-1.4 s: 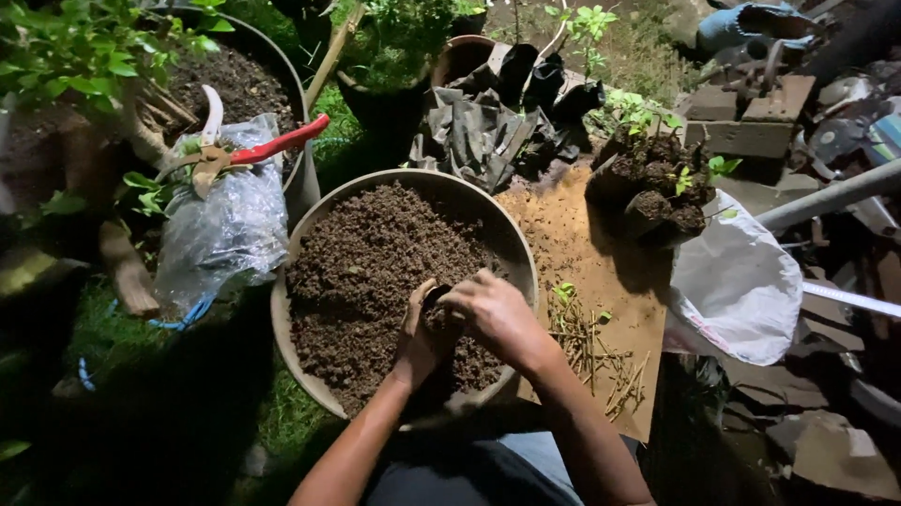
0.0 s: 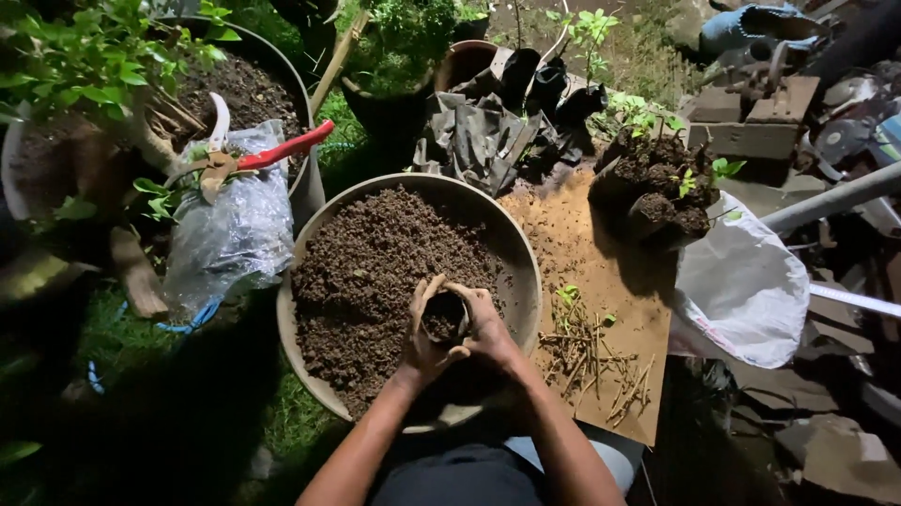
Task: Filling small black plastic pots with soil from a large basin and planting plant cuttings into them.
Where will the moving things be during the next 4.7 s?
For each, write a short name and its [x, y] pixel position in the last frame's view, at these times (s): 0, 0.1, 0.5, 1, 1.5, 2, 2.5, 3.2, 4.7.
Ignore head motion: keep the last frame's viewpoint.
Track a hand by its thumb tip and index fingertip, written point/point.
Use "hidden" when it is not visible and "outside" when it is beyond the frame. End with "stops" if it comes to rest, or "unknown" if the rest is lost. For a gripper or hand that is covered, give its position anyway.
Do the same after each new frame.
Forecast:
left hand: [473, 351]/[425, 279] [471, 355]/[420, 281] [472, 349]/[422, 283] [468, 342]/[413, 283] [465, 330]/[425, 278] [462, 328]/[420, 282] [465, 326]/[431, 283] [468, 326]/[439, 286] [426, 364]/[414, 281]
right hand: [447, 356]/[452, 283] [449, 355]/[450, 287] [454, 347]/[453, 281] [441, 329]/[453, 292] [423, 257]/[419, 237] [481, 283]/[472, 275] [490, 346]/[473, 341] [469, 318]/[453, 309] [446, 344]/[455, 293]

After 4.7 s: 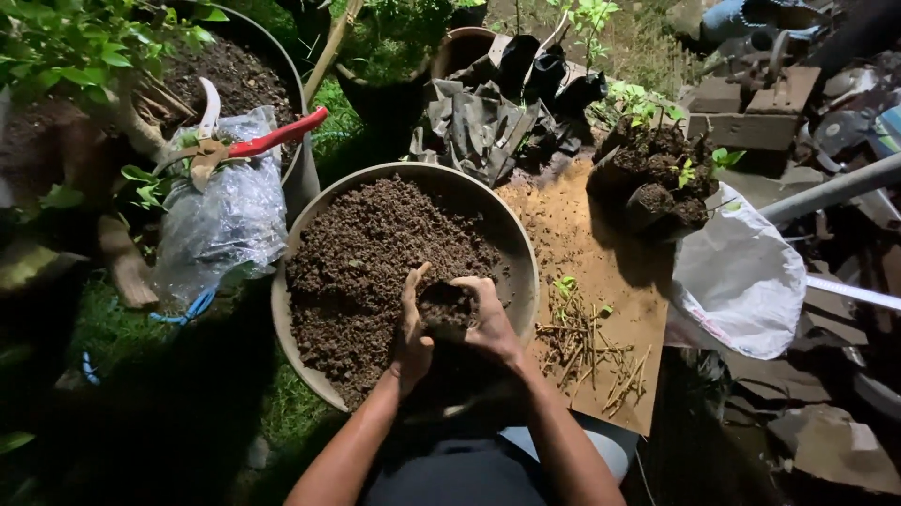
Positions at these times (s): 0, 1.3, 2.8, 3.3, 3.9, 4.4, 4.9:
left hand: [424, 355]/[412, 271] [389, 329]/[426, 272] [402, 321]/[435, 266] [405, 330]/[426, 269] [466, 322]/[426, 269] stops
right hand: [444, 335]/[453, 284] [455, 334]/[462, 269] [455, 340]/[454, 272] [447, 331]/[452, 283] [484, 275]/[470, 263] [473, 345]/[473, 335] [486, 353]/[477, 342]

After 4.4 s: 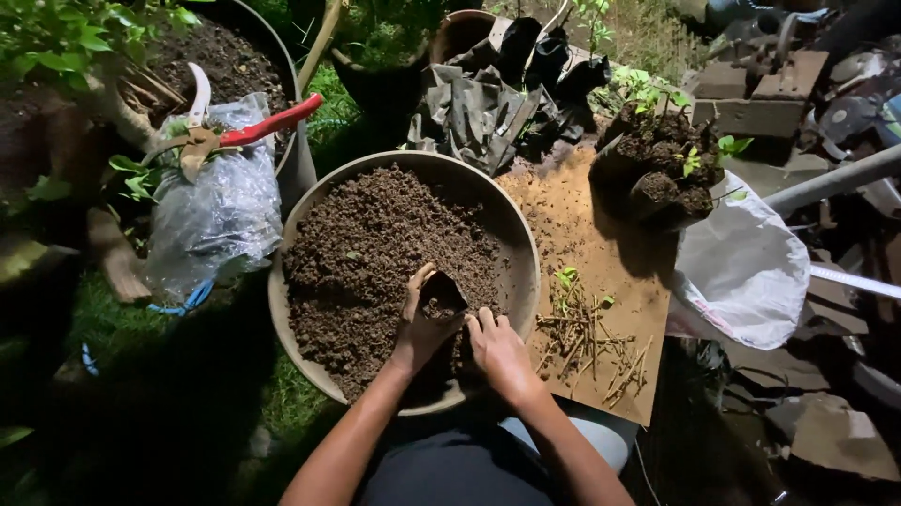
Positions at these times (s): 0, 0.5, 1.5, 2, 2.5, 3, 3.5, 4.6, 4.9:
right hand: [473, 338]/[473, 327] [486, 345]/[477, 335] [463, 311]/[448, 301] [460, 299]/[450, 300] [402, 223]/[392, 198] [437, 258]/[431, 238] [462, 297]/[454, 275] [467, 298]/[454, 292] [456, 289]/[455, 273]

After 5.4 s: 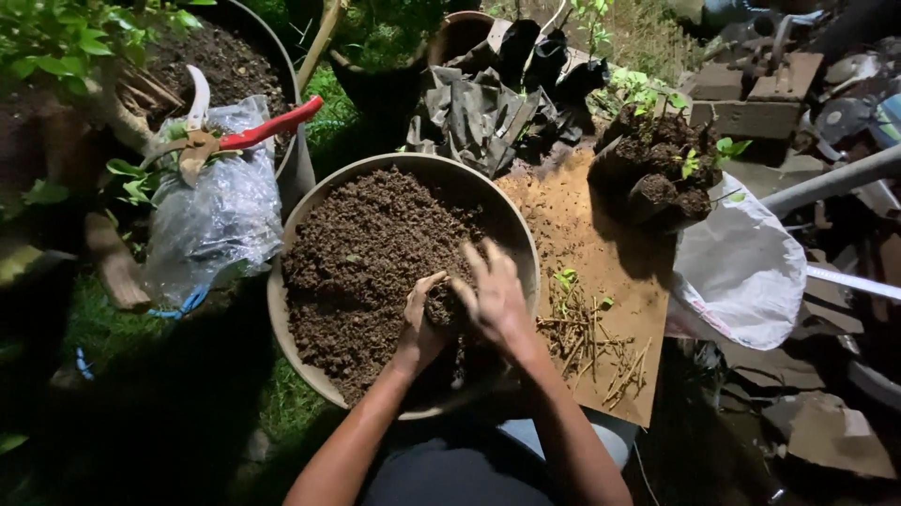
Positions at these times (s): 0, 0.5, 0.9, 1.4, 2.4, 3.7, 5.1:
left hand: [461, 310]/[440, 272] [445, 310]/[435, 279] [465, 317]/[438, 269] [459, 343]/[436, 269] [467, 305]/[441, 269] [455, 342]/[437, 272] [461, 341]/[439, 274]
right hand: [452, 280]/[463, 244] [427, 335]/[434, 280] [462, 267]/[452, 241] [433, 245]/[438, 228] [471, 301]/[473, 294] [450, 318]/[441, 280] [441, 335]/[440, 290]

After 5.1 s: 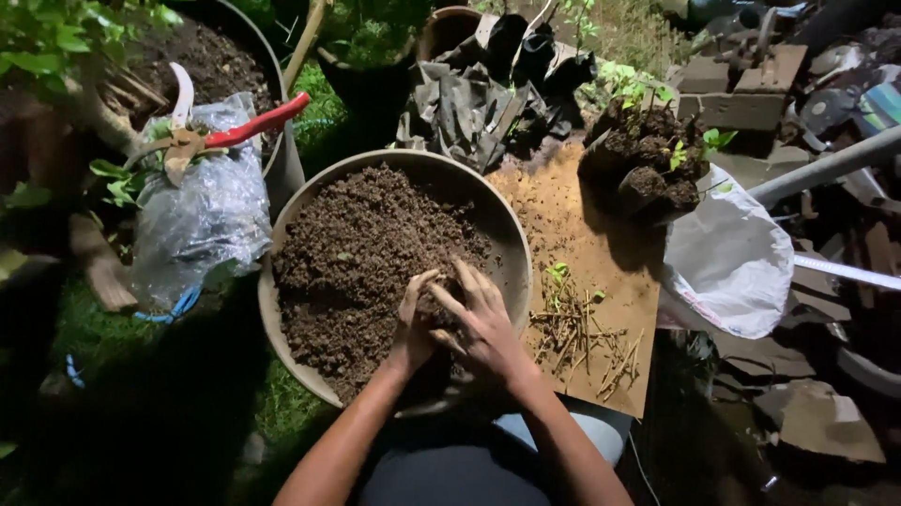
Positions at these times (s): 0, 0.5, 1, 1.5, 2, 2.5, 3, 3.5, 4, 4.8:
thin plant cutting with a small green leaf: [591, 302] [591, 302] [591, 302] [605, 305] [620, 307] [620, 279] [503, 272] [472, 291] [465, 300] [453, 300]
left hand: [455, 339]/[432, 273] [464, 318]/[433, 271] stops
right hand: [435, 333]/[433, 288] [464, 316]/[469, 285] [548, 308]/[550, 300] [564, 310]/[575, 302] [603, 294]/[606, 288] [611, 281]/[611, 276] [465, 289]/[478, 269] [450, 288]/[448, 281] [454, 299]/[455, 280] [453, 311]/[448, 281]

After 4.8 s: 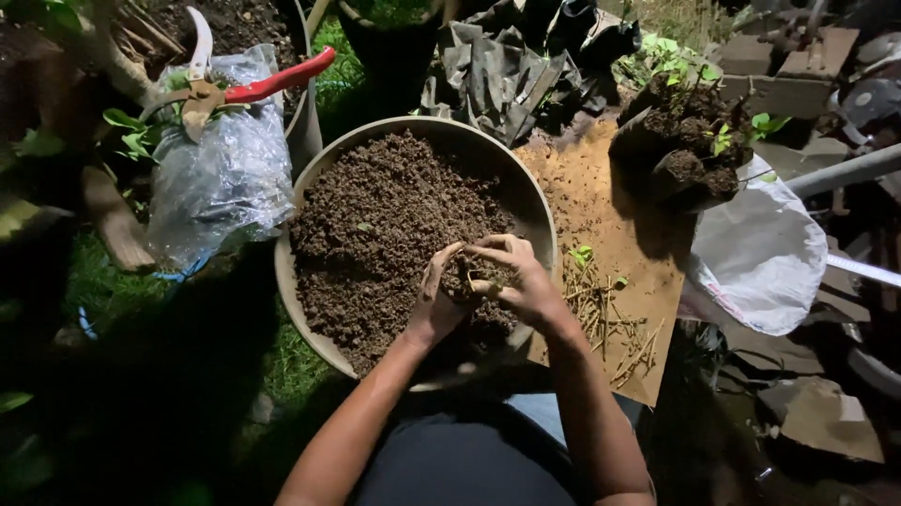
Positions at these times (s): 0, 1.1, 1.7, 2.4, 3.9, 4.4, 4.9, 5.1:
thin plant cutting with a small green leaf: [474, 278] [476, 273] [474, 269] [476, 274] [473, 277] [473, 266] [480, 262] [483, 257]
left hand: [482, 289]/[458, 240] [487, 297]/[454, 257] [423, 266]/[464, 244] [444, 263]/[457, 236] [484, 285]/[479, 247] [471, 286]/[474, 252] [470, 272]/[469, 258] [477, 269]/[475, 257]
right hand: [474, 289]/[470, 258] [489, 286]/[486, 269] [489, 254]/[468, 243] [530, 255]/[480, 248] [470, 299]/[486, 233] [483, 288]/[476, 221] [499, 246]/[485, 209] [484, 241]/[463, 219]

